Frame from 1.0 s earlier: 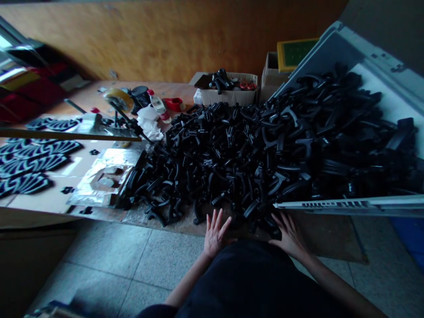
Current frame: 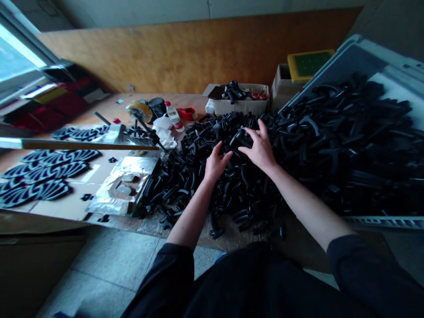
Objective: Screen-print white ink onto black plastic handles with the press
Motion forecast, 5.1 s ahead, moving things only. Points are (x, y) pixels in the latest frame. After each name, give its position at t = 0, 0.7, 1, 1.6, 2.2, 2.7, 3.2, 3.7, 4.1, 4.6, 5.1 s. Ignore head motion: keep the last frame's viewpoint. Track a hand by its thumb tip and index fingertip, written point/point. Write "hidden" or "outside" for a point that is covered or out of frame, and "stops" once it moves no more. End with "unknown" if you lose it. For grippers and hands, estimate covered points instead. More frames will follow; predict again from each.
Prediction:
bunch of black plastic handles: hidden (243, 223) (244, 224) (248, 222) (250, 217) (252, 146) hidden hidden hidden hidden hidden
bunch of black plastic handles: hidden hidden hidden hidden hidden (261, 239) (259, 237) (258, 225) (253, 165) hidden hidden
left hand: (230, 155)/(222, 146) (226, 234)/(220, 217) (223, 228)/(220, 218) unknown
right hand: (240, 148)/(244, 133) (280, 250)/(268, 228) (269, 233)/(266, 223) (269, 224)/(274, 216) (263, 210)/(269, 208) (258, 158)/(257, 146) (276, 250)/(260, 228) (266, 231)/(253, 227) (250, 168)/(245, 151) (243, 206)/(234, 195) (241, 222)/(230, 221)

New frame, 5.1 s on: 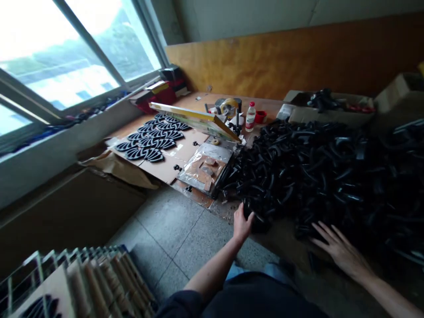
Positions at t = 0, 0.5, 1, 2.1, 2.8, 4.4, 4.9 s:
black plastic handle: hidden hidden hidden (302, 233) (207, 166) hidden hidden
left hand: (253, 215)/(245, 204) (241, 212)/(243, 203) (239, 206)/(244, 199) (201, 156)/(204, 158) (184, 157)/(187, 159) unknown
right hand: (331, 249)/(314, 241) (262, 235)/(272, 221) (262, 229)/(263, 218) (297, 234)/(301, 229) (205, 164)/(203, 162) (246, 130)/(244, 130) unknown

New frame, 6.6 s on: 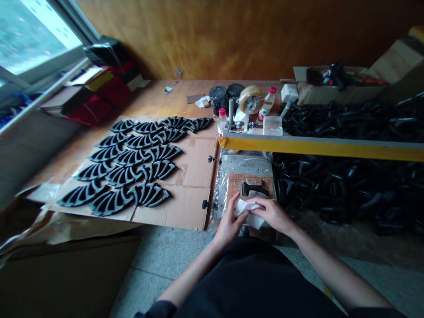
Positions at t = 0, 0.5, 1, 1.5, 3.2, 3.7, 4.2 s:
yellow-edged screen-printing frame: (321, 147) (321, 147) (321, 147) (321, 147) hidden hidden (264, 163)
white wiping cloth: (250, 212) (244, 199) (249, 191) (267, 182) hidden hidden hidden
left hand: (247, 212)/(239, 194) (229, 204)/(227, 197) (227, 203)/(226, 197) (230, 204)/(231, 202) (221, 134)/(226, 132) unknown
right hand: (253, 206)/(246, 200) (249, 202)/(239, 197) (253, 193)/(249, 188) (265, 182)/(267, 181) unknown

